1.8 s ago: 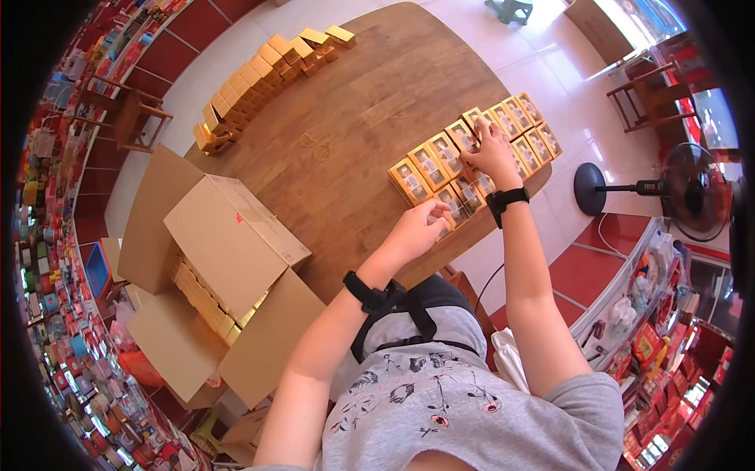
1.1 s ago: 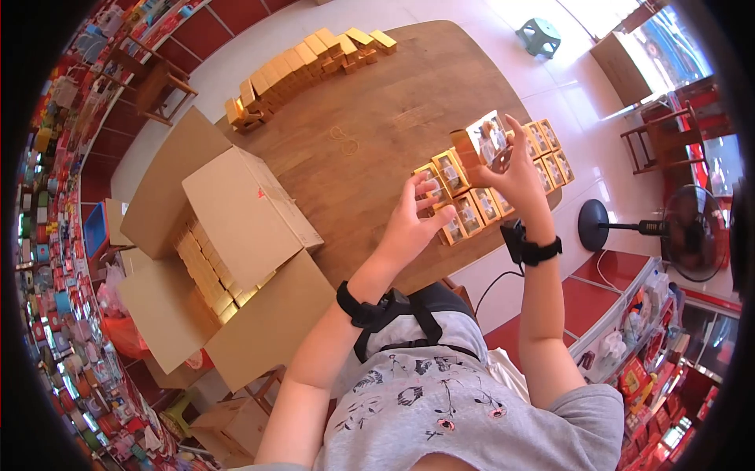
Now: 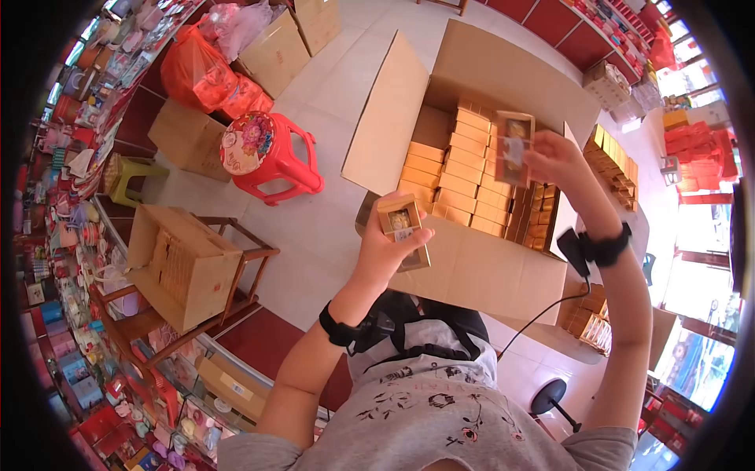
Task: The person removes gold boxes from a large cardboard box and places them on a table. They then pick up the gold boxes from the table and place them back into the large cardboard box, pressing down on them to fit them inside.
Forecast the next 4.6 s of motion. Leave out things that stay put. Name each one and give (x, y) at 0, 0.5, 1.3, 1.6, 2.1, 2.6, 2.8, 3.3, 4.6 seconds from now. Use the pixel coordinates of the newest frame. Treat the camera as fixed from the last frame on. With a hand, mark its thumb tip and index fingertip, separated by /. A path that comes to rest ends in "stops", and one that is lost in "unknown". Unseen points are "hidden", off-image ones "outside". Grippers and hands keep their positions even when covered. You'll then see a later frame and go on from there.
small gold window box: (403, 231) (382, 198) (389, 199) (392, 198) (396, 199) (398, 191) (408, 179) (454, 132) hidden
small gold window box: (513, 148) (435, 111) hidden hidden hidden hidden hidden hidden hidden
left hand: (428, 233)/(404, 194) (395, 187)/(374, 170) (403, 190)/(379, 169) (406, 189)/(384, 170) (408, 190)/(386, 172) (392, 171)/(392, 168) (393, 162)/(400, 157) (394, 153)/(395, 152) (404, 176)/(404, 164)
right hand: (524, 153)/(522, 146) (434, 120)/(446, 117) (433, 127)/(434, 123) (433, 128)/(432, 122) (431, 135)/(426, 127) (435, 131)/(438, 129) (420, 144)/(427, 144) (447, 121)/(459, 130) (431, 129)/(428, 126)

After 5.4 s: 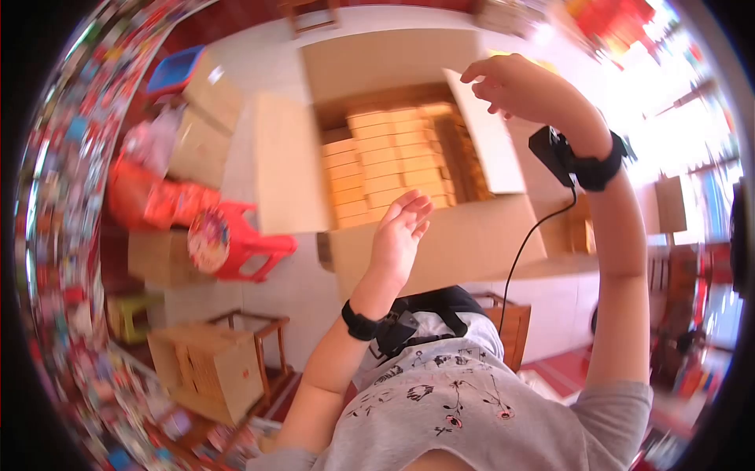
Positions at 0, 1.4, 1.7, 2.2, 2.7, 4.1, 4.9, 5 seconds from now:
small gold window box: hidden (552, 199) (412, 188) (326, 121) (325, 122) (331, 123) (328, 135) (327, 136)
left hand: (412, 211)/(416, 192) (547, 190)/(532, 173) (415, 185)/(405, 178) (282, 192)/(281, 186) (290, 193)/(289, 183) stops
right hand: (482, 87)/(471, 81) (572, 207)/(565, 192) (438, 213)/(444, 186) (330, 125)/(332, 114) (334, 130)/(334, 119) (338, 136)/(335, 119) (330, 133)/(325, 128) (336, 140)/(329, 127)

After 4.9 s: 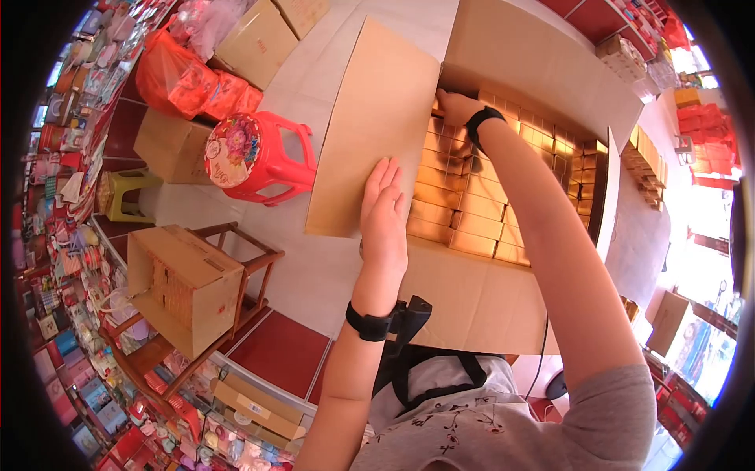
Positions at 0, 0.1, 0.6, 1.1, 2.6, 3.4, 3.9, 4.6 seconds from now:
small gold window box: hidden hidden hidden hidden (633, 320) (635, 343) (587, 335) (463, 86)
large cardboard box: (490, 183) (489, 182) (488, 182) (490, 184) (487, 164) (487, 164) (487, 164) (492, 182)
right hand: (444, 106)/(438, 94) (450, 120)/(444, 96) (451, 134)/(445, 99) (453, 140)/(452, 127) (625, 328)/(632, 333) (630, 363)/(631, 350) (586, 367)/(610, 360) (466, 100)/(472, 78)

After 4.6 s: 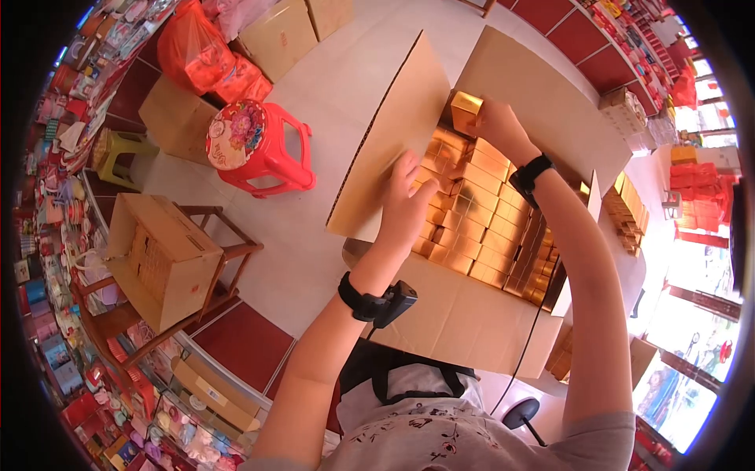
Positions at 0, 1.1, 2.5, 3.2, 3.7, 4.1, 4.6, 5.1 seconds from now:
small gold window box: (467, 114) (452, 120) (459, 125) (439, 192) (440, 181) (445, 170) (471, 116) (467, 120)
left hand: (431, 180)/(411, 154) (410, 183)/(399, 153) (421, 187)/(411, 161) (439, 204)/(426, 198) (442, 186)/(428, 173) (448, 178)/(436, 165) (463, 116)/(468, 105) (460, 119)/(467, 112)
right hand: (468, 127)/(476, 108) (459, 125)/(462, 117) (470, 128)/(472, 117) (475, 137)/(465, 133) (472, 134)/(477, 139) (475, 142)/(474, 143) (473, 157)/(471, 146) (477, 156)/(471, 142)

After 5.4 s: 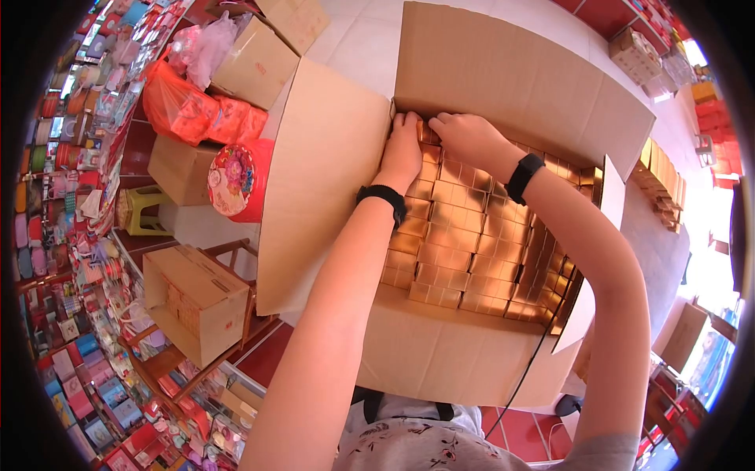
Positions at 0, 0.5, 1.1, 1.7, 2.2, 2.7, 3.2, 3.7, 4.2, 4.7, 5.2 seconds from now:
large cardboard box: (466, 224) (466, 224) (466, 224) (466, 224) (466, 224) (466, 224) (466, 224) (466, 224) (505, 232) (501, 232) (510, 239)
left hand: (421, 140)/(417, 122) (422, 131)/(417, 123) (420, 162)/(399, 127) (422, 163)/(399, 124) (426, 166)/(411, 143) (433, 193)/(425, 162) (442, 181)/(455, 184) (449, 143)/(463, 151) (454, 162)/(451, 145) (429, 197)/(424, 197) (446, 237)/(431, 236)
right hand: (446, 142)/(443, 134) (436, 140)/(432, 129) (430, 139)/(428, 129) (432, 147)/(426, 126) (432, 151)/(434, 143) (458, 153)/(445, 148) (601, 306)/(584, 271) (563, 347)/(589, 308) (644, 339)/(654, 314) (642, 325)/(652, 303) (645, 329)/(656, 308)

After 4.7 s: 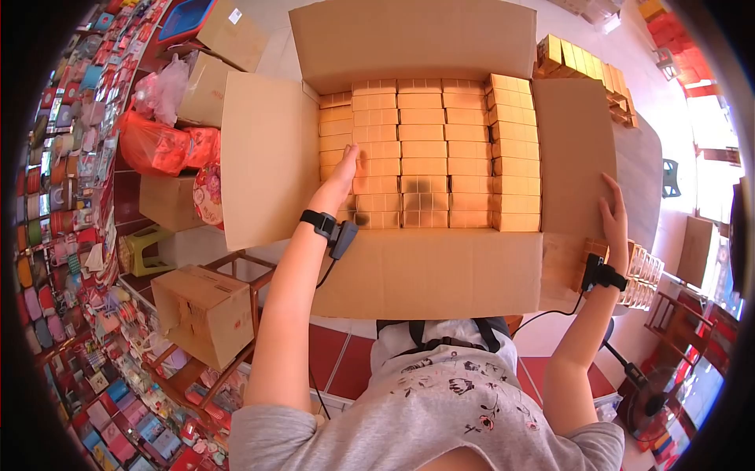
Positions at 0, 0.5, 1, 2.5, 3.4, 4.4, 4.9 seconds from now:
left hand: (349, 143)/(354, 148) (365, 166)/(364, 175) (364, 191)/(363, 193) (414, 211)/(396, 181) (420, 195)/(414, 192) (427, 204)/(416, 196) (425, 205)/(413, 196)
right hand: (603, 202)/(604, 177) (604, 203)/(608, 178) (603, 204)/(609, 180) (430, 202)/(449, 182) (431, 195)/(449, 183) (431, 202)/(452, 187) (438, 198)/(455, 182)

